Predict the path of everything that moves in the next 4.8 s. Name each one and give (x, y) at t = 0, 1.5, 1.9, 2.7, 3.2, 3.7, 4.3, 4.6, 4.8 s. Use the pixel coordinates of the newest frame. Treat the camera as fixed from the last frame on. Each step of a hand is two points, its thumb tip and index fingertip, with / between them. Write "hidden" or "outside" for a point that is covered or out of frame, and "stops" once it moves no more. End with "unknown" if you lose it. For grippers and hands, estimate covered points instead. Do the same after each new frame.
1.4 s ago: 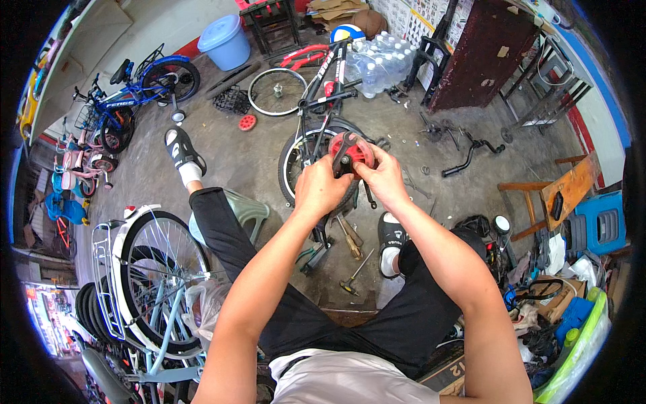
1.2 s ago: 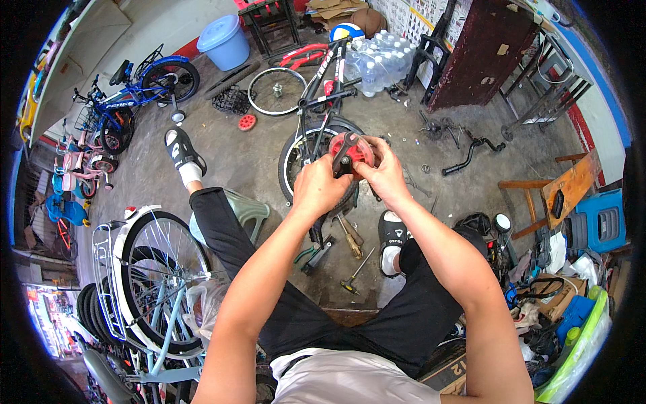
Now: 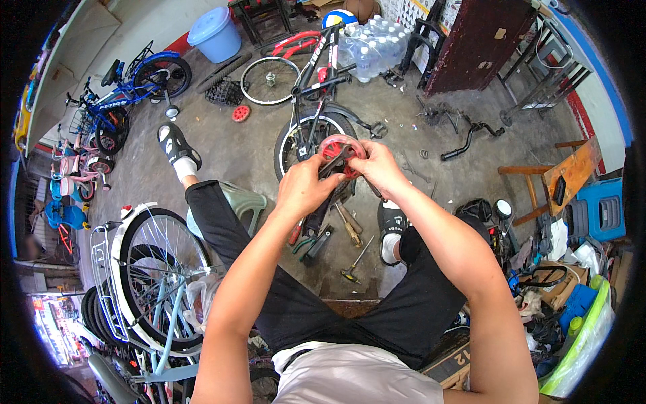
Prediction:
red training wheel with black bracket: (341, 162) (336, 173) (337, 176) (349, 161) (354, 155) (325, 157) stops
dark open-end wrench: (333, 163) (315, 182) (319, 167) (331, 168) (320, 166) (313, 166) (308, 175) stops
slim metal wrench: (372, 187) hidden hidden hidden hidden (366, 182) (349, 153) stops
left hand: (338, 176)/(322, 167) (305, 185)/(295, 183) (308, 176)/(306, 172) (328, 172)/(318, 175) (344, 178)/(321, 170) (327, 174)/(314, 168) (325, 177)/(325, 171) stops
right hand: (349, 164)/(344, 153) (341, 163)/(338, 163) (342, 163)/(341, 165) (357, 153)/(363, 154) (364, 148)/(372, 145) (348, 161)/(340, 141) (343, 153)/(335, 143) (345, 156)/(337, 146) (339, 162)/(336, 147)

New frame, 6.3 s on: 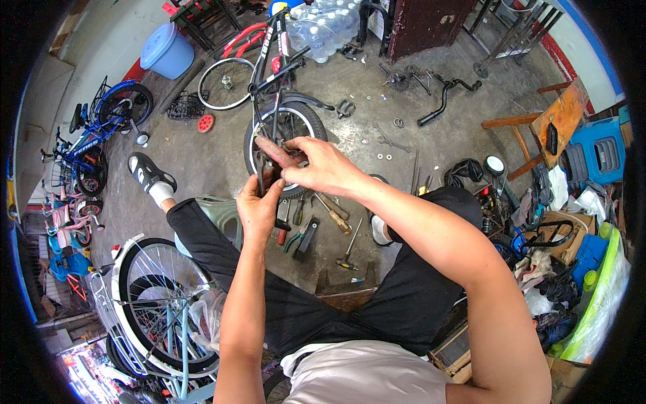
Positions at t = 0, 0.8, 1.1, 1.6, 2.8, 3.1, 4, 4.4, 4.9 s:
red training wheel with black bracket: (275, 159) (292, 165) (296, 172) (291, 178) (298, 165) (297, 161) (296, 160) (300, 151) (304, 151)
dark open-end wrench: (260, 176) (281, 179) (267, 180) (271, 183) (277, 175) (277, 171) (273, 169) (284, 164) (290, 173)
left hand: (281, 181)/(275, 171) (295, 190)/(277, 187) (271, 190)/(266, 194) (264, 189)/(259, 181) (273, 182)/(262, 184) (273, 178)/(263, 180) (270, 177)/(259, 178) (280, 171)/(270, 179) (294, 173)/(301, 188)
right hand: (290, 169)/(288, 146) (300, 163)/(307, 163) (306, 167)/(303, 172) (301, 172)/(303, 180) (304, 160)/(303, 166) (305, 157)/(307, 161) (303, 156)/(308, 159) (308, 150)/(315, 151) (314, 151)/(321, 148)

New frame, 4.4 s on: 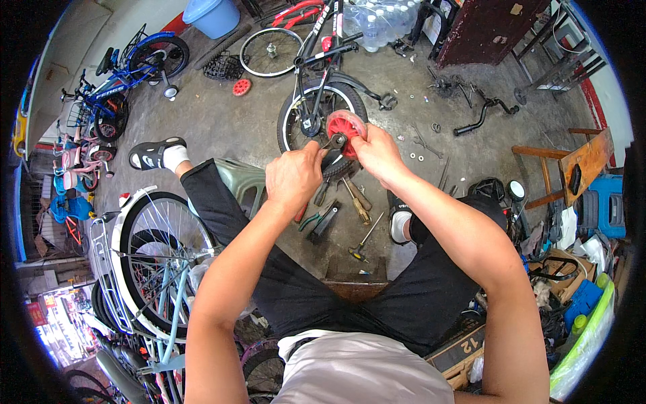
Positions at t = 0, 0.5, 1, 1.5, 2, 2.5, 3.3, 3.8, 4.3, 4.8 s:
red training wheel with black bracket: (344, 137) (349, 138) (350, 137) (348, 133) (351, 140) (328, 150) (342, 154) (344, 154) (344, 158) (334, 155)
dark open-end wrench: (328, 147) (331, 157) (327, 159) (323, 143) (333, 144) (306, 153) (328, 148) (333, 144) (329, 147) (311, 163)
left hand: (323, 154)/(310, 160) (335, 158)/(338, 175) (338, 162)/(339, 172) (342, 139)/(343, 142) (342, 146)/(338, 153) (319, 151)/(323, 151) (334, 155)/(325, 158) (335, 155)/(327, 156) (332, 151)/(323, 161) (305, 176)/(304, 161)
right hand: (354, 138)/(359, 140) (359, 140)/(366, 139) (363, 138)/(368, 134) (358, 139)/(364, 132) (357, 150)/(365, 139) (340, 164)/(343, 142) (344, 160)/(353, 154) (348, 155)/(355, 157) (348, 152)/(353, 159) (343, 151)/(349, 153)

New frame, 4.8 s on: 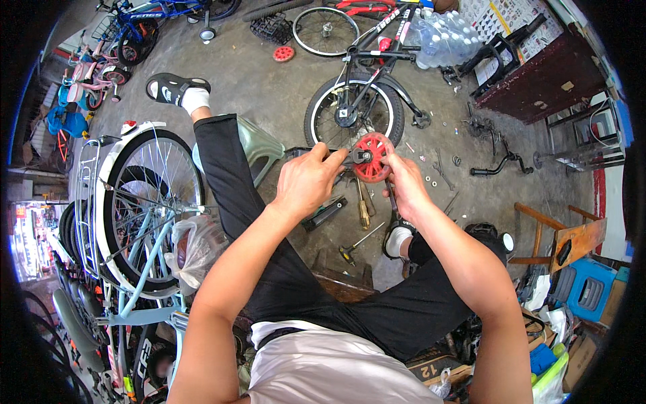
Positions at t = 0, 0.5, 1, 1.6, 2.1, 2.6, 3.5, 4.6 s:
dark open-end wrench: (349, 159) (355, 158) (360, 172) (347, 176) (352, 165) (355, 161) (355, 146) (343, 159)
left hand: (338, 170)/(343, 154) (338, 163)/(351, 149) (358, 174)/(360, 182) (338, 177)/(338, 179) (329, 173)/(344, 157) (336, 170)/(346, 157) (360, 161)/(353, 138) (361, 167)/(366, 173)
right hand: (383, 157)/(383, 160) (385, 153)/(382, 160) (384, 163)/(387, 161) (378, 153)/(375, 161) (382, 148)/(377, 163) (383, 152)/(379, 160) (384, 141)/(384, 146) (370, 144)/(376, 157)

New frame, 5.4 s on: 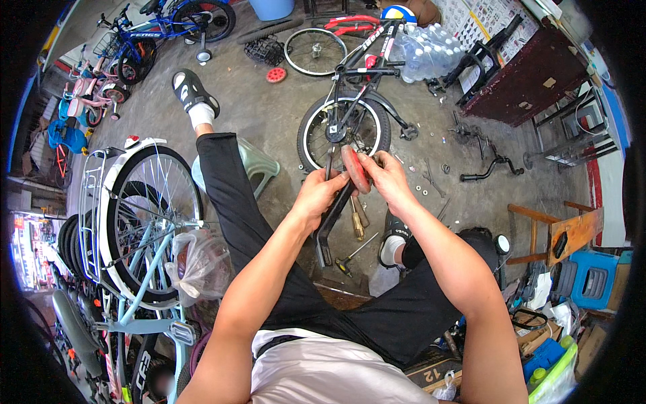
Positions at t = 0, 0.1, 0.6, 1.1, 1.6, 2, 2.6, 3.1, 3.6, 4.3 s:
left hand: (350, 172)/(354, 179) (350, 172)/(353, 178) (337, 173)/(343, 176) (338, 173)/(344, 173) (339, 168)/(343, 171) (339, 171)/(345, 172) (344, 170)/(342, 171) (352, 173)/(346, 169) (345, 168)/(337, 173) (317, 163)/(317, 159)
right hand: (363, 152)/(363, 165) (363, 153)/(363, 164) (364, 160)/(367, 153) (363, 166)/(359, 157) (365, 167)/(359, 158) (369, 169)/(360, 157) (350, 182)/(361, 159) (359, 176)/(363, 165) (361, 166)/(354, 174) (355, 168)/(348, 177)

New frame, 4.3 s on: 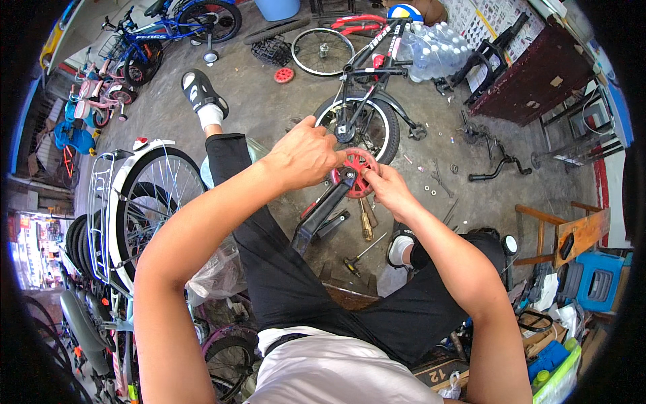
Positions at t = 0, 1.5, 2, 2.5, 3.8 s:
dark open-end wrench: hidden (350, 176) (348, 174) (354, 171) (328, 174)
left hand: (326, 164)/(327, 160) (340, 181)/(349, 165) (334, 185)/(351, 172) (339, 179)/(350, 171) (344, 170)/(339, 174)

